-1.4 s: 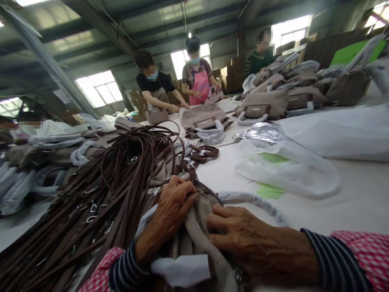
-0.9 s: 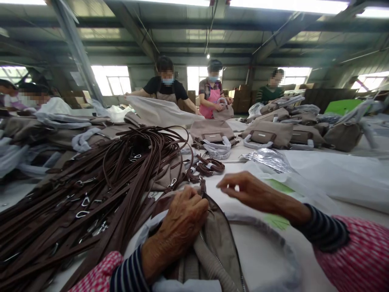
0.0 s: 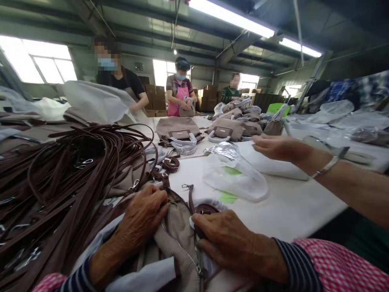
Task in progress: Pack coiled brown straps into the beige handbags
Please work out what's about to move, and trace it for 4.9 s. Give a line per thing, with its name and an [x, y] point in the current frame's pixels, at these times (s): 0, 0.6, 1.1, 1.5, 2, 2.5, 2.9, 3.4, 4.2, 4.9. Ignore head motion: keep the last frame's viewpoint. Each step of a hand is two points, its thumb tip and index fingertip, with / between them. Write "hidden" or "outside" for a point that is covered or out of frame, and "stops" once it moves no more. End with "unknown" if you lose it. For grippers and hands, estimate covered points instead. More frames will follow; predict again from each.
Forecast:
beige corduroy handbag: [167, 251] [166, 243] [167, 244] [167, 244] [166, 248] [166, 253] [165, 257] [165, 253] stops
right hand: [201, 242]/[198, 232] [236, 174]/[237, 179] [233, 174]/[239, 180] [239, 172]/[246, 182] [264, 201]/[276, 211] [242, 187]/[244, 184] [225, 182]/[228, 187] [188, 185]/[188, 186] [205, 184]/[208, 187] [207, 190]/[209, 193]

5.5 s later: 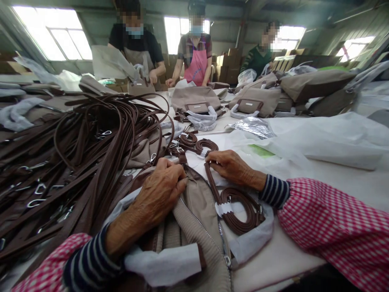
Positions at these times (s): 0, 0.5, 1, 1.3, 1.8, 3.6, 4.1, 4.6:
beige corduroy handbag: [185, 229] [181, 241] [183, 240] [184, 241] [186, 242] [174, 246] stops
coiled brown strap: [238, 209] [234, 217] [228, 219] [224, 222] [221, 221] [224, 223] stops
left hand: [183, 178]/[182, 183] [181, 177]/[180, 185] [184, 176]/[182, 180] [184, 178]/[184, 183] [184, 176]/[183, 180] [178, 188]/[179, 193] [184, 183]/[179, 188] [190, 179]/[172, 191]
right hand: [213, 164]/[207, 164] [209, 184]/[209, 191] [208, 185]/[208, 192] [205, 185]/[205, 193] [201, 189]/[199, 194] [196, 192]/[195, 197] [195, 189]/[195, 192] [199, 184]/[199, 187]

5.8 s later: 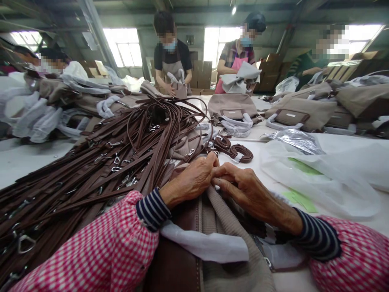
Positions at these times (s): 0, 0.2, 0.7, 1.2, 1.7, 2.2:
coiled brown strap: [255, 225] [255, 226] [260, 222] [264, 221] [262, 219] [259, 220]
left hand: [215, 170]/[217, 172] [214, 171]/[217, 171] [223, 174]/[222, 179] [223, 172]/[221, 179] [222, 168]/[219, 177] [221, 172]/[220, 179]
right hand: [215, 182]/[213, 180] [217, 181]/[215, 181] [222, 174]/[226, 180] [231, 167]/[230, 171] [229, 163]/[229, 168] [223, 168]/[223, 176]

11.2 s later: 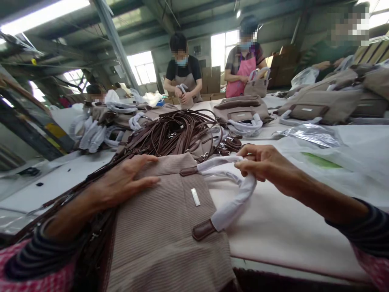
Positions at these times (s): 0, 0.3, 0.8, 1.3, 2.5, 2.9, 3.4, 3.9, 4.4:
beige corduroy handbag: [170, 227] [182, 230] [202, 232] [202, 214] [214, 223] [218, 215] [225, 217] [217, 221] [205, 225]
left hand: [157, 173]/[157, 159] [171, 160]/[176, 155] [232, 185]/[235, 183] [224, 174]/[219, 172] [232, 196]/[246, 200] [231, 189]/[235, 198] [234, 186]/[234, 197] [215, 193]/[213, 200] [210, 185]/[213, 186]
right hand: [234, 166]/[236, 165] [204, 206]/[185, 183] [205, 217]/[197, 214] [227, 168]/[225, 171] [259, 231]/[268, 243] [253, 204]/[251, 212] [246, 202]/[242, 211] [255, 201]/[251, 207] [226, 181]/[220, 178]

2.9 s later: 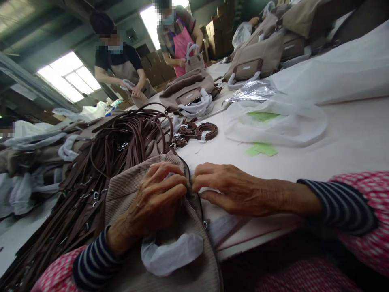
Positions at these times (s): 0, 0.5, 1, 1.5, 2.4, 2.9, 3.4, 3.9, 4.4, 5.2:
beige corduroy handbag: [164, 231] [171, 230] [172, 233] [172, 236] [180, 228] [180, 226] [181, 232] [178, 228] [170, 232] [171, 233]
left hand: [180, 190]/[186, 197] [171, 191]/[173, 203] [162, 203]/[166, 210] [167, 190]/[172, 189] [167, 188]/[173, 177] [165, 188]/[173, 175] [166, 187]/[172, 175] [164, 186]/[171, 171] [163, 186]/[171, 180] [163, 208]/[182, 206]
right hand: [203, 196]/[202, 206] [199, 196]/[201, 204] [211, 188]/[209, 196] [185, 176]/[179, 175] [177, 173]/[181, 173] [177, 176]/[181, 174] [177, 174]/[179, 174] [172, 172]/[177, 173] [190, 201]/[194, 200] [191, 206]/[194, 213]

